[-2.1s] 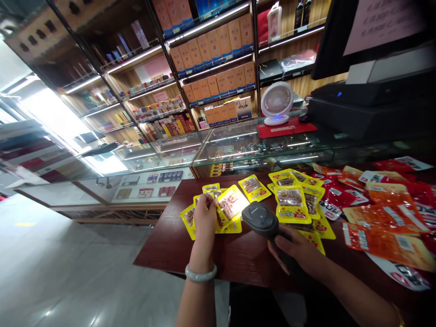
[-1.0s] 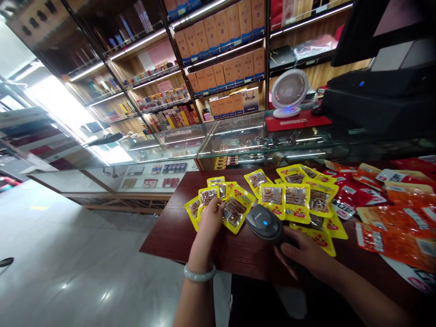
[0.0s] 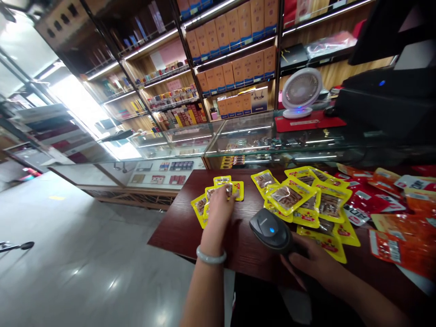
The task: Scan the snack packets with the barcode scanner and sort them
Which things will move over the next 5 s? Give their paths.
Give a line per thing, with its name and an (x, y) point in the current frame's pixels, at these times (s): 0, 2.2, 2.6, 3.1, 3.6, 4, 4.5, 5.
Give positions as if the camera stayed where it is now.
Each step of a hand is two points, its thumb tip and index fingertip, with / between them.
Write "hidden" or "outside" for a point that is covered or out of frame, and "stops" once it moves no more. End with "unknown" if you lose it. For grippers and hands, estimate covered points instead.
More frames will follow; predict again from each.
handheld barcode scanner: (272, 232) (281, 224) (268, 221) (277, 210) (270, 213) (272, 212) (278, 212) (272, 210)
yellow snack packet: (235, 191) hidden (246, 207) (274, 183) (286, 193) stops
yellow snack packet: (222, 182) (222, 182) (222, 182) (222, 182) (227, 187) (242, 189) (247, 189) (244, 201)
right hand: (285, 254)/(273, 243) (295, 244)/(286, 242) (283, 241)/(276, 243) (290, 231)/(286, 235) (282, 231)/(281, 238) (284, 229)/(279, 234) (290, 228)/(284, 232) (285, 227)/(279, 231)

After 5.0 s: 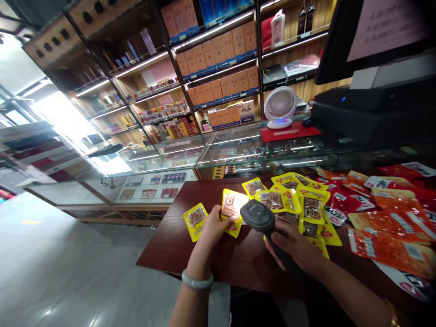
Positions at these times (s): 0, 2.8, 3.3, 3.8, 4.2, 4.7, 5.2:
handheld barcode scanner: (258, 218) (282, 225) (297, 211) (294, 223) (301, 228) (296, 229) (293, 230)
yellow snack packet: (270, 200) (270, 200) (270, 200) (270, 200) (271, 202) (269, 202) (232, 197)
yellow snack packet: (233, 211) (280, 187) (255, 193) (228, 198) (234, 200) stops
left hand: (234, 217)/(226, 215) (272, 191)/(259, 192) unknown
right hand: (269, 233)/(267, 238) (299, 248)/(286, 244) (310, 230)/(303, 238) (308, 243)/(299, 244) (318, 253)/(305, 252) (312, 253)/(301, 253) (312, 254)/(300, 254)

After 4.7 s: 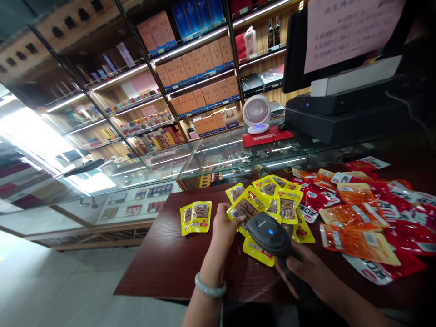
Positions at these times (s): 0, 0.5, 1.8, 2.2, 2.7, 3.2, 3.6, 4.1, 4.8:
handheld barcode scanner: (269, 234) (266, 236) (285, 238) (283, 241) (279, 241) (269, 240) (276, 237) (281, 234) (273, 230)
yellow snack packet: (243, 211) (209, 209) (211, 201) (211, 201) (211, 201) (211, 201) hidden hidden hidden
yellow snack packet: hidden hidden (201, 210) (192, 208) (192, 208) (192, 208) (192, 208) (192, 208) hidden
yellow snack packet: hidden (251, 208) (251, 208) (251, 208) (248, 208) (227, 207) (204, 203) (204, 203) hidden
yellow snack packet: hidden hidden hidden hidden hidden (246, 213) (246, 213) (246, 218) (206, 204)
left hand: (240, 217)/(230, 210) (208, 216)/(197, 211) (197, 219)/(188, 219) (241, 215)/(232, 208) (235, 207)/(231, 210) (211, 209)/(210, 212) (228, 216)/(222, 214) (248, 229)/(237, 223) (210, 213)/(196, 211)
right hand: (281, 257)/(275, 257) (281, 258)/(274, 259) (301, 262)/(290, 262) (297, 263)/(288, 262) (294, 264)/(285, 264) (285, 264)/(276, 264) (289, 259)/(281, 259) (295, 256)/(287, 255) (288, 254)/(284, 257)

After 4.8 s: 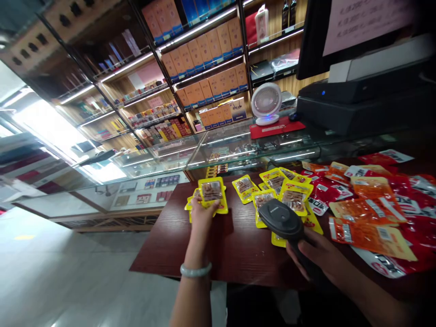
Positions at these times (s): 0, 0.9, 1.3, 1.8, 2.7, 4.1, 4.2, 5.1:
handheld barcode scanner: (281, 220) (288, 219) (288, 213) (268, 205) (286, 212) (274, 227) (279, 227) (318, 229)
yellow snack packet: (245, 188) (251, 182) (241, 183) (237, 200) (212, 192) hidden hidden hidden
yellow snack packet: (263, 201) (263, 201) (263, 201) (263, 201) (263, 218) (204, 190) (208, 187) (199, 196)
left hand: (216, 202)/(203, 200) (252, 191)/(240, 185) (236, 190)/(229, 186) (235, 205)/(226, 203) (257, 216)/(245, 211) (205, 196)/(196, 190) (221, 195)/(214, 189) unknown
right hand: (295, 242)/(290, 245) (301, 237)/(287, 232) (299, 231)/(292, 231) (280, 221)/(273, 223) (296, 230)/(290, 234) (290, 249)/(279, 246) (296, 250)/(283, 246) (338, 252)/(328, 258)

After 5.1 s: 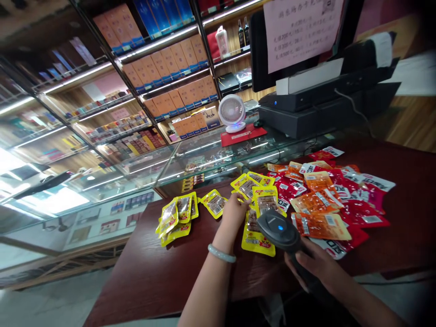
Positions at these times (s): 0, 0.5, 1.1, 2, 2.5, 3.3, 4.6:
handheld barcode scanner: (279, 231) (287, 232) (259, 238) (285, 223) (290, 224) (260, 229) (271, 224)
yellow snack packet: (266, 201) (261, 195) (206, 205) (196, 216) (196, 216) hidden hidden
yellow snack packet: (257, 233) (257, 233) (257, 233) (257, 233) (258, 227) (197, 220) (198, 237)
right hand: (294, 252)/(290, 257) (301, 254)/(297, 257) (274, 260)/(264, 256) (298, 244)/(292, 248) (303, 244)/(297, 250) (274, 247)/(265, 245) (287, 240)/(274, 242)

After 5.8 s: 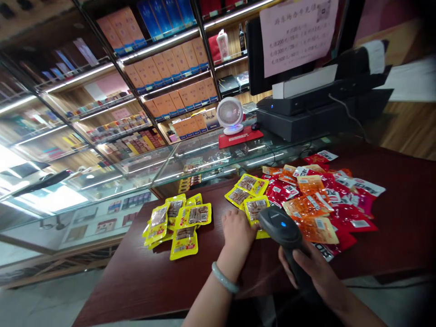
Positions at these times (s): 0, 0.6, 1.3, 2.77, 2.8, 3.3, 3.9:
handheld barcode scanner: (281, 227) (267, 228) (265, 232) (247, 228) (248, 229) (268, 222) (269, 222)
yellow snack packet: (258, 212) (232, 226) (187, 222) (184, 224) stops
yellow snack packet: (239, 196) (239, 196) (239, 196) (228, 222) (226, 221) (223, 224) (223, 224)
left hand: (254, 222)/(246, 220) (219, 228)/(221, 229) (184, 222)/(178, 219) (220, 218)/(216, 215) (215, 217)/(212, 214) (231, 193)/(226, 186) (248, 190)/(238, 184)
right hand: (289, 250)/(284, 256) (279, 247)/(275, 254) (278, 247)/(274, 259) (258, 245)/(255, 251) (259, 245)/(255, 250) (279, 238)/(273, 243) (284, 235)/(276, 242)

